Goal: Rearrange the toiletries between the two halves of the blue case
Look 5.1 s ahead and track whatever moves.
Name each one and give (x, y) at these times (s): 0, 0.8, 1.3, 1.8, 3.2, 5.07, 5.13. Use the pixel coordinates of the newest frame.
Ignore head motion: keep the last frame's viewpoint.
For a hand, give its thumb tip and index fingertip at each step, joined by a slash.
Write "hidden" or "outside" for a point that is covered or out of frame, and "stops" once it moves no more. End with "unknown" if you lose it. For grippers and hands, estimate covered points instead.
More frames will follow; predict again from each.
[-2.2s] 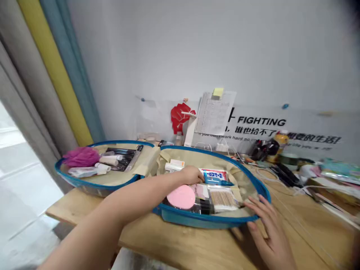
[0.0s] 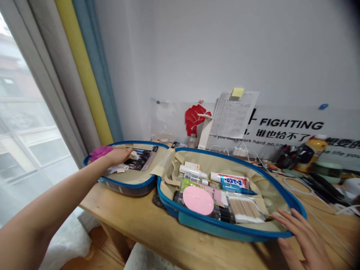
small beige tube: (134, 155) (202, 180) (195, 180) stops
slim white tube: (131, 158) (131, 158) (131, 158) (131, 158) (199, 175) (193, 174) (193, 174)
short white tube: (123, 167) (123, 167) (123, 167) (123, 167) (123, 167) (128, 162) (133, 156)
left hand: (132, 156)/(132, 154) (199, 183)/(204, 180) (198, 173)/(199, 176) (133, 143)/(136, 142) (194, 177)/(193, 173) (128, 161)/(128, 158) (131, 159)/(130, 156)

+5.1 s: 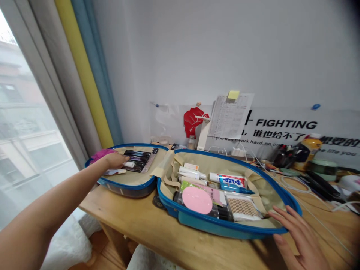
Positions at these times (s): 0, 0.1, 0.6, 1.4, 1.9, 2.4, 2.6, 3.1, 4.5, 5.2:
pink bath loofah: (101, 155) (101, 155) (101, 155) (101, 155) (101, 155) (101, 155) (101, 155) (101, 155) (101, 155) (109, 159)
short white tube: (129, 164) (133, 159) (190, 165) (192, 172) stops
left hand: (129, 164)/(128, 161) (131, 161)/(131, 158) (182, 166)/(182, 163) (183, 170)/(184, 169) (131, 154)/(134, 151) (127, 158)/(126, 157) (130, 153)/(129, 153) (181, 153)/(181, 147) (177, 149)/(181, 147) (109, 159)/(105, 155)

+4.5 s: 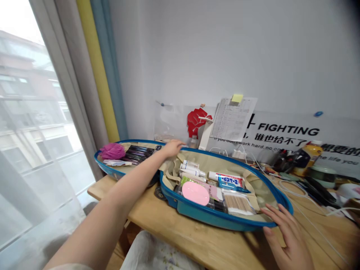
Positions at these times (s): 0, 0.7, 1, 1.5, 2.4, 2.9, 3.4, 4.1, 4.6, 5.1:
pink bath loofah: (112, 151) (117, 151) (152, 131) (246, 174) (243, 183) stops
white plastic packet: (115, 163) (115, 163) (115, 163) (115, 163) (115, 163) (122, 162) (136, 145) (217, 156) (217, 177) (213, 179)
left hand: (179, 147)/(183, 145) (116, 151)/(112, 148) (149, 137)/(144, 130) (238, 179)/(234, 165) (191, 159)/(194, 153) (125, 168)/(123, 159) (138, 143)/(133, 144) (213, 155)/(215, 155) (218, 190)/(219, 178) (198, 158)/(200, 157)

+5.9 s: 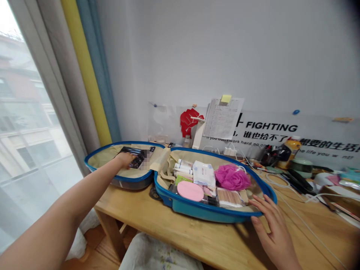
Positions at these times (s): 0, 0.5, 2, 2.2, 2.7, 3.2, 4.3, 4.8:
blue case: (163, 182) (163, 182) (163, 182) (163, 182) (164, 182) (174, 178) (186, 180) (186, 180)
black toothbrush pack: (137, 157) (137, 155) (189, 177) (186, 177) (186, 177) (186, 177) (188, 170) (192, 151)
left hand: (128, 169)/(136, 157) (127, 165)/(134, 156) (170, 168)/(182, 171) (159, 161)/(165, 156) (131, 183)/(135, 178) (155, 193)/(159, 188) (129, 193)/(132, 184) (129, 196)/(130, 183)
right hand: (252, 216)/(249, 202) (252, 217)/(248, 201) (251, 215)/(248, 201) (252, 215)/(248, 201) (254, 210)/(250, 205) (269, 190)/(263, 181) (208, 170)/(214, 171) (211, 142)/(213, 139)

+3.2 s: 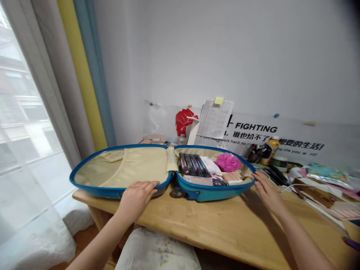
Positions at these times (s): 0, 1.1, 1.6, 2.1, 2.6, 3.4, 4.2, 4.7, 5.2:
blue case: (172, 174) (184, 176) stops
black toothbrush pack: (193, 167) (187, 164) (191, 147) (129, 151) (134, 156) (131, 158) stops
white plastic packet: (210, 165) (210, 165) (210, 165) (210, 165) (210, 165) (210, 165) (197, 160) (122, 151) (105, 179)
left hand: (155, 188)/(158, 183) (129, 189)/(131, 181) (129, 192)/(129, 179) (129, 193)/(129, 180) (131, 195)/(130, 180) (129, 190)/(129, 180) (129, 191)/(129, 180) (128, 187)/(117, 167) (128, 192)/(124, 181)
right hand: (254, 181)/(249, 175) (202, 166)/(207, 167) (206, 140)/(207, 137) (143, 145)/(139, 141) (140, 154)/(141, 151) (200, 146)/(202, 148) (205, 156)/(208, 155) (160, 158)/(156, 150) (127, 177)/(126, 168)

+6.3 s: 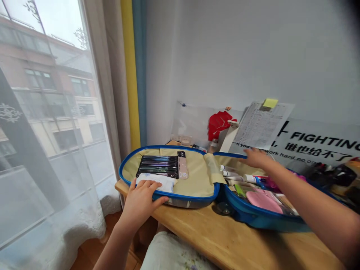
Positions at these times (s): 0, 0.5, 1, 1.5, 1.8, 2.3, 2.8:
pink bath loofah: (276, 182) (230, 160) (199, 145) (135, 162) (139, 161) stops
left hand: (164, 194)/(161, 185) (165, 195)/(161, 184) (163, 196)/(160, 180) (159, 194)/(154, 178) (150, 179)/(151, 169) stops

